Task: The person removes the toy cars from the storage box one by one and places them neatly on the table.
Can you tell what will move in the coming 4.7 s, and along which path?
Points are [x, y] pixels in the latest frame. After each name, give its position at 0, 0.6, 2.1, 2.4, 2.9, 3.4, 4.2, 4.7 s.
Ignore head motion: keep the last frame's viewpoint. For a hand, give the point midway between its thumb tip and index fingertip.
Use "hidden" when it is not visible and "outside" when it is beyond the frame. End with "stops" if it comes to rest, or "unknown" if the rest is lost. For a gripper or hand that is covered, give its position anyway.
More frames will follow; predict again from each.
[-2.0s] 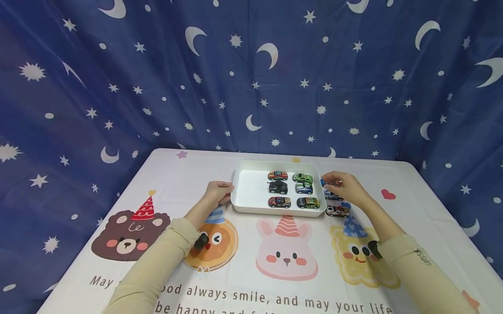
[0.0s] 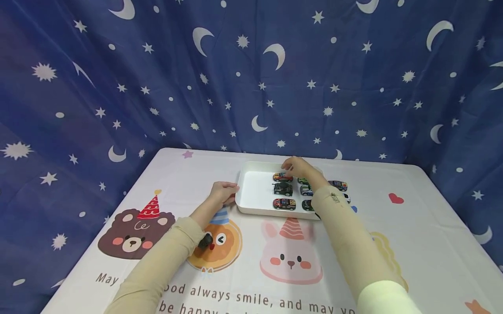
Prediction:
orange toy car: [282, 177] [282, 176] [286, 172] [289, 172] [295, 175] [301, 179] [328, 183] [351, 187]
right hand: [283, 172] [284, 178] [288, 172] [290, 173] [295, 176] [301, 179] [329, 184] [351, 187]

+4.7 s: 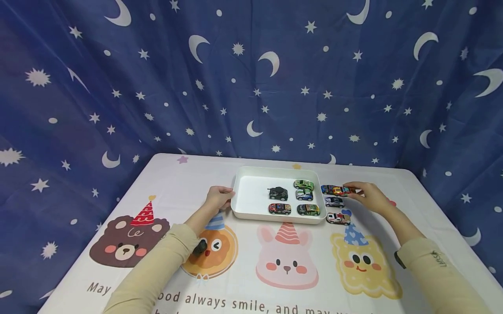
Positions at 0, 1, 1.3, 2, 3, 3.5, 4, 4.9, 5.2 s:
orange toy car: [345, 190] [357, 193] stops
right hand: [344, 190] [357, 192] [357, 193] [355, 193] [347, 184] [330, 182] [307, 183] [283, 188] [278, 188]

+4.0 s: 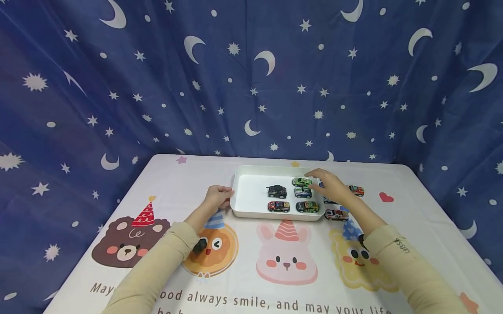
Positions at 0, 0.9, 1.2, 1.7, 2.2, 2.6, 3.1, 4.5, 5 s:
black toy tank: [277, 191] [277, 191] [277, 191] [276, 191] [277, 190] [276, 185] [278, 184] [293, 186] [302, 190]
right hand: [305, 181] [282, 186] [277, 186] [273, 190] [275, 190] [272, 186] [273, 185] [289, 188] [298, 191]

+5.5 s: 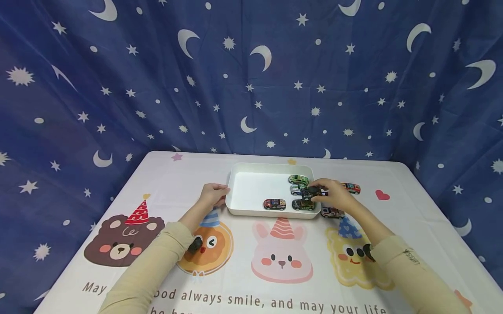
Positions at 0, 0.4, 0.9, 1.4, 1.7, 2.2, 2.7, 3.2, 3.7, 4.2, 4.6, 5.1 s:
black toy tank: [311, 192] [326, 194] [341, 197] [351, 197] stops
right hand: [309, 193] [324, 196] [340, 196] [350, 196] [352, 196] [351, 197] [352, 196] [354, 194] [346, 191] [333, 189] [315, 188] [293, 189]

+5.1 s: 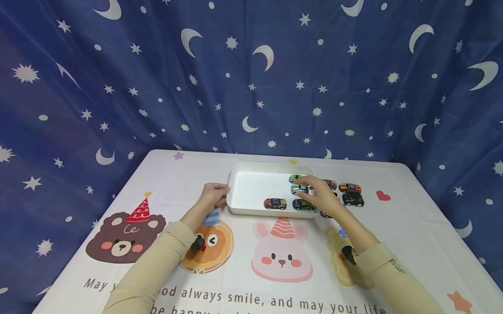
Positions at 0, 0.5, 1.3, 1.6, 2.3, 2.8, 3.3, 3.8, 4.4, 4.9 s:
red and black toy car: [275, 203] [275, 203] [275, 202] [274, 202] [273, 202] [274, 199] [277, 200] [283, 199] [297, 197] [311, 201]
right hand: [294, 189] [279, 193] [269, 202] [269, 204] [268, 204] [268, 202] [271, 201] [277, 200] [291, 197] [304, 201]

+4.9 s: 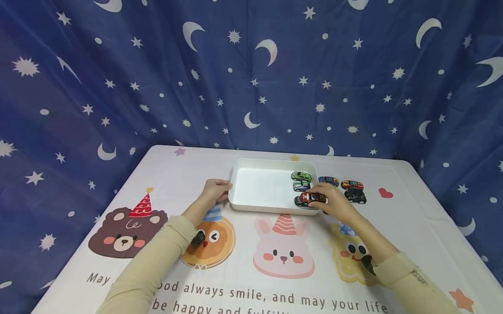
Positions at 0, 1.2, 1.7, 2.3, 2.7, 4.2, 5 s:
red and black toy car: [313, 198] [344, 203] [355, 207] [362, 210] stops
right hand: [306, 198] [338, 201] [349, 206] [356, 210] [353, 210] [352, 206] [339, 195]

